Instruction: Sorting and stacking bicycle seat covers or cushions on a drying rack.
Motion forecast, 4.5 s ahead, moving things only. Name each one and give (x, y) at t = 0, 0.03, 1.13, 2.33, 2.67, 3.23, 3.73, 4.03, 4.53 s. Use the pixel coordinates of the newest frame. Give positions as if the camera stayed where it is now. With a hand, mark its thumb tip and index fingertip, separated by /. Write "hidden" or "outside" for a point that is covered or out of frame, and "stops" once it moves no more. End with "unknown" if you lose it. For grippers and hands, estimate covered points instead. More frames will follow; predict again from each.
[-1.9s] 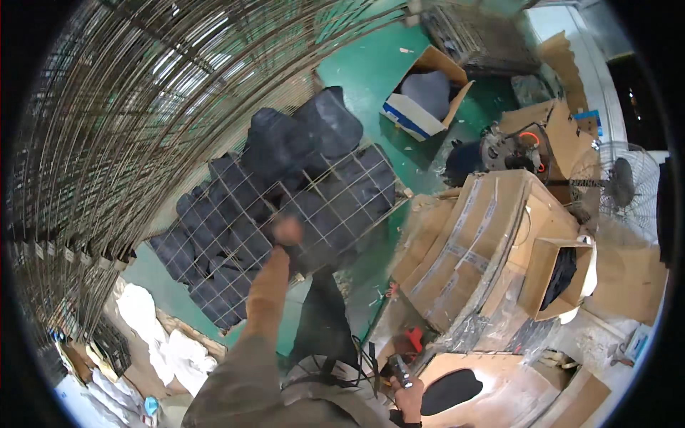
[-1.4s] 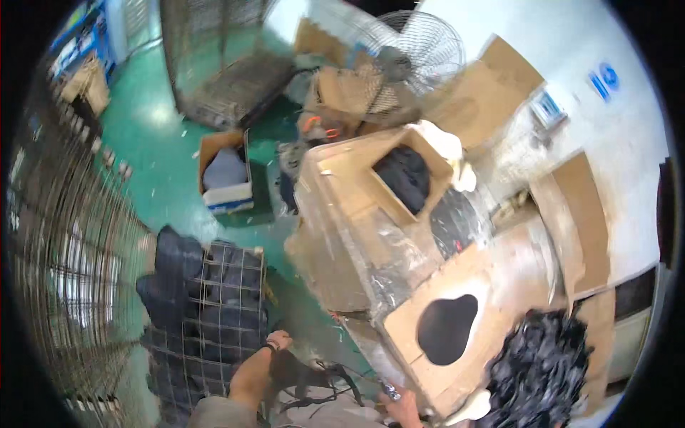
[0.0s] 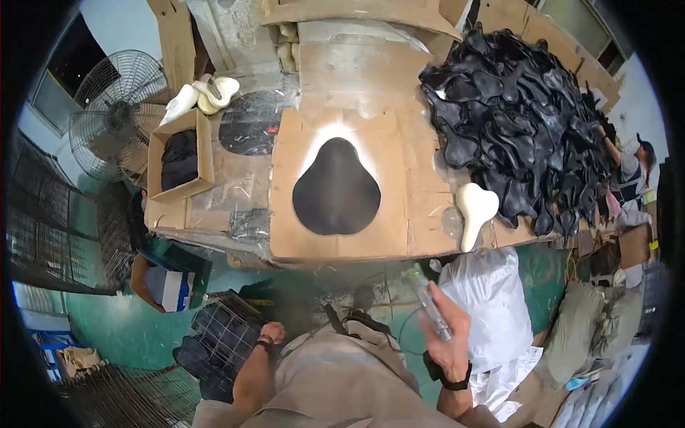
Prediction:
metal spray gun: (430, 307) (433, 305) (433, 309) (432, 333) (425, 317) (438, 320) (413, 318) (401, 308) (346, 321)
black fabric seat cover: (336, 190) (336, 190) (336, 190) (336, 190) (336, 190) (344, 194) (335, 188) (283, 145) (226, 337)
left hand: (278, 320)/(279, 326) (278, 320)/(279, 326) (276, 314)/(278, 320) (303, 216)/(296, 208) (297, 214)/(291, 206) (303, 194)/(297, 194) (307, 172)/(312, 167) (250, 173)/(256, 154) (234, 357)/(235, 356)
right hand: (423, 322)/(429, 291) (426, 320)/(435, 290) (430, 321)/(436, 289) (426, 341)/(435, 309) (423, 343)/(438, 299) (432, 343)/(442, 304) (412, 327)/(417, 301) (400, 321)/(399, 293) (346, 333)/(336, 311)

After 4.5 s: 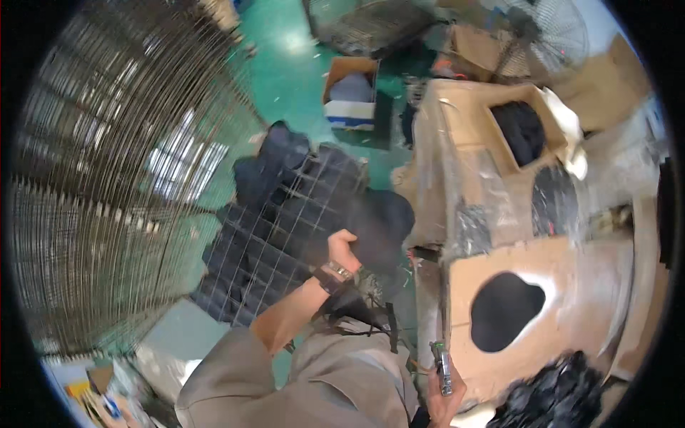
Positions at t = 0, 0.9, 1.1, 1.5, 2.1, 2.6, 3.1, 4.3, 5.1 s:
metal spray gun: (442, 368) (396, 261) (404, 276) (446, 360) (460, 407) (443, 416) (484, 407) (443, 425) outside
black fabric seat cover: (379, 227) (233, 234) (239, 233) hidden hidden hidden hidden hidden hidden
left hand: (350, 233)/(352, 233) (235, 255)/(240, 253) (310, 261)/(305, 259) (358, 217)/(360, 225) (382, 234)/(381, 236) (381, 235)/(381, 240) (381, 236)/(380, 240) (483, 272)/(487, 263) (480, 263)/(485, 257)
right hand: (433, 371)/(447, 355) (389, 274)/(394, 253) (393, 287)/(403, 266) (437, 360)/(457, 350) (448, 404)/(476, 402) (432, 415)/(458, 409) (475, 405)/(500, 404) (434, 422)/(459, 418) outside

